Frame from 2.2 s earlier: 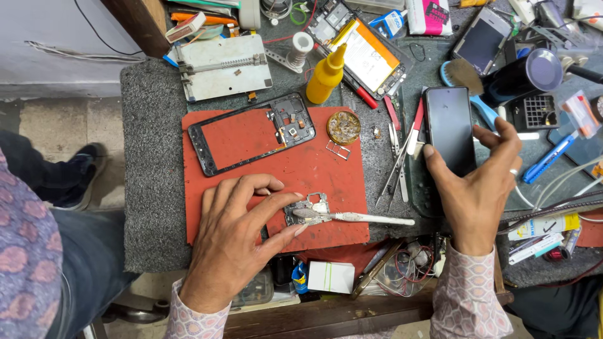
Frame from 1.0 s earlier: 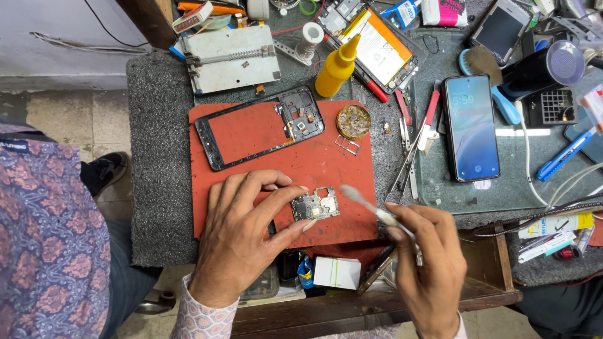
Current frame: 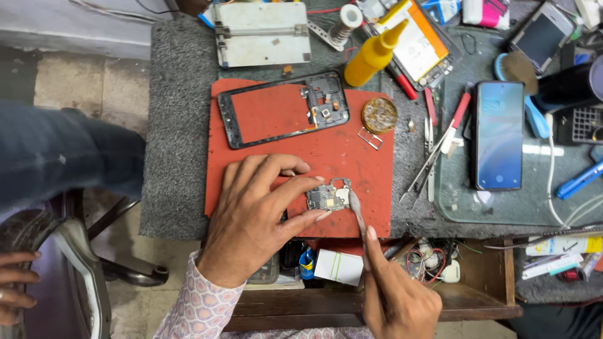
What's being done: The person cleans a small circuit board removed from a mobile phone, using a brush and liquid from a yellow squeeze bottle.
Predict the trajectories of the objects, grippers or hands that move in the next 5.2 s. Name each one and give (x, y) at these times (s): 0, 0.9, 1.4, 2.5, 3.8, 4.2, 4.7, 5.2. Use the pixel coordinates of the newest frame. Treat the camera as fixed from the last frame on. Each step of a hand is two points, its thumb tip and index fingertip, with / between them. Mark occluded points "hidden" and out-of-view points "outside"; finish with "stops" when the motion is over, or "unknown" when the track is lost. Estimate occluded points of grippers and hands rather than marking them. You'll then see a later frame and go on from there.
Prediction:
white toothbrush: (366, 245) (364, 246) (393, 252) (418, 252) (395, 247) (361, 240) (354, 225) (355, 234)
small phone circuit board: (329, 197) (327, 195) (330, 195) (327, 211) (307, 205) (331, 194) stops
left hand: (319, 220)/(314, 182) (319, 220)/(316, 183) (319, 221)/(316, 184) (305, 230)/(350, 184) (295, 229)/(302, 188) (326, 219)/(318, 181) (322, 214)/(315, 182) (321, 215)/(313, 183)
right hand: (369, 262)/(368, 225) (366, 260)/(367, 226) (393, 264)/(402, 238) (414, 263)/(426, 240) (395, 259)/(404, 232) (364, 255)/(367, 225) (360, 247)/(355, 212) (362, 256)/(354, 221)

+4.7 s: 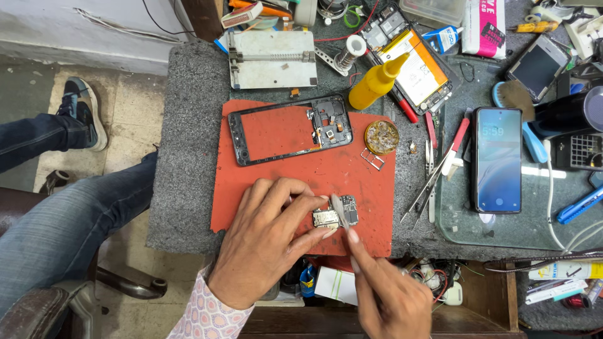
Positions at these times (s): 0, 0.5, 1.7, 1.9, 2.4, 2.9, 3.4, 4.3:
white toothbrush: (356, 247) (357, 256) (352, 251) (349, 248) (357, 258) (352, 239) (354, 251) (364, 260)

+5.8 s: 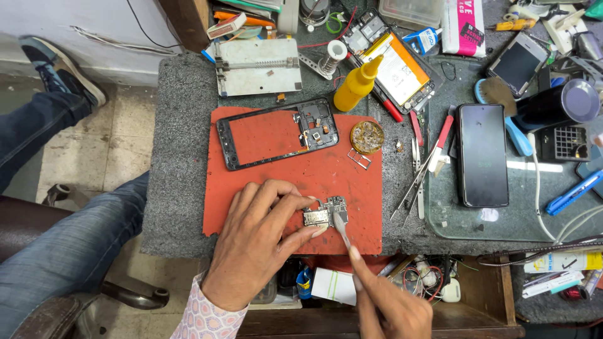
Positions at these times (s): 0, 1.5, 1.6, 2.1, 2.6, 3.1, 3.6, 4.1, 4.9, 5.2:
white toothbrush: (356, 262) (391, 257) (391, 260) (395, 258) (381, 258) (383, 262) (383, 261) (375, 262) (363, 250) (358, 252)
yellow squeeze bottle: (356, 87) (356, 87) (356, 87) (356, 87) (356, 87) (356, 87) (316, 160) (278, 222) (256, 202) (257, 92)
left hand: (317, 233)/(308, 204) (329, 273)/(312, 218) (321, 266)/(303, 209) (313, 219)/(296, 163) (317, 258)/(307, 213) (357, 111)/(346, 37) (317, 184)/(336, 135) (277, 246)/(290, 204) (276, 221)/(263, 181) (266, 113)/(251, 78)
right hand: (360, 279)/(354, 248) (402, 275)/(399, 244) (402, 276)/(398, 246) (416, 277)/(391, 244) (403, 272)/(381, 242) (403, 284)/(378, 253) (395, 276)/(380, 252) (382, 279)/(376, 247) (364, 269)/(370, 238) (358, 272)/(359, 241)

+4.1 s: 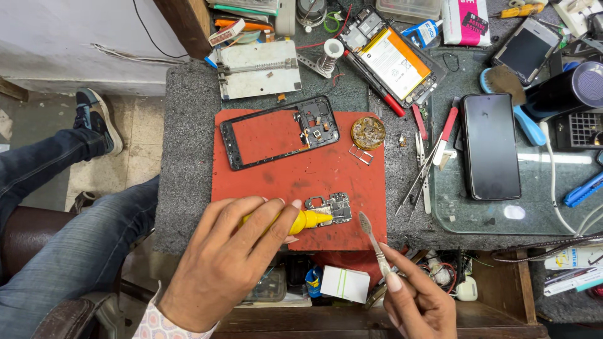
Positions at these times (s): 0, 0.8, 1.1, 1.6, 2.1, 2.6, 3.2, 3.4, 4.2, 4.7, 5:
white toothbrush: (383, 264) (369, 250) (364, 252) (366, 258) (370, 246) (371, 254) (361, 258) (358, 243) (346, 247) stops
yellow squeeze bottle: (283, 220) (261, 202) (261, 97) (324, 61) (323, 70) stops
left hand: (281, 243)/(292, 202) (279, 219)/(266, 180) (268, 115)/(254, 83) (336, 78)/(322, 46) (333, 190)/(319, 152) (319, 231)/(315, 196) (317, 229)/(314, 195) stops
right hand: (391, 281)/(385, 249) (371, 269)/(376, 238) (365, 273)/(365, 241) (370, 276)/(369, 245) (371, 267)/(370, 235) (373, 265)/(368, 237) (363, 268)/(358, 238) (364, 263)/(358, 233) (348, 267)/(342, 235) (349, 269)/(345, 237) (352, 272)/(347, 239)

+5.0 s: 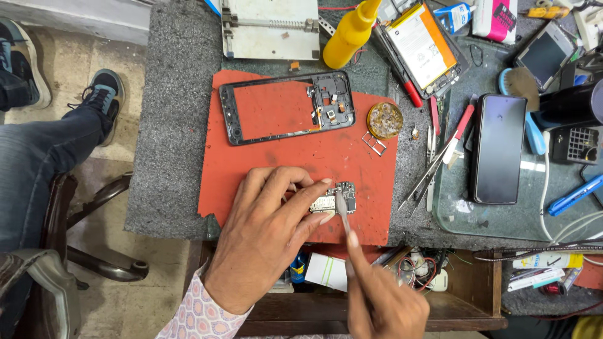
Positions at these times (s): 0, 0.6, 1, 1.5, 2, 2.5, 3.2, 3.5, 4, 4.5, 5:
white toothbrush: (352, 244) (359, 233) (362, 246) (361, 232) (365, 248) (363, 247) (415, 234) (403, 220) (390, 214) (381, 215) (394, 218)
small phone circuit board: (333, 199) (335, 200) (334, 197) (332, 198) (331, 200) (333, 201) (338, 210) (338, 208) stops
right hand: (352, 266)/(354, 233) (359, 260)/(362, 229) (358, 261)/(361, 232) (359, 256)/(363, 228) (360, 261)/(364, 232) (363, 268)/(366, 237) (433, 243)/(422, 221) (407, 226)/(401, 203) (393, 219)/(402, 215) (386, 220)/(390, 212) (397, 222)/(403, 214)

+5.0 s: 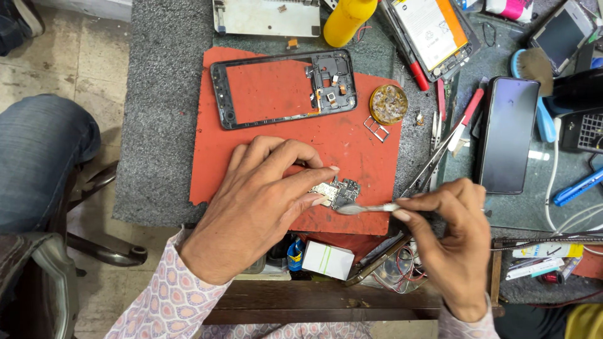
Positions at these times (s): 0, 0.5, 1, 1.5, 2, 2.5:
white toothbrush: (393, 206) (383, 204) (393, 207) (376, 207) (390, 211) (378, 204)

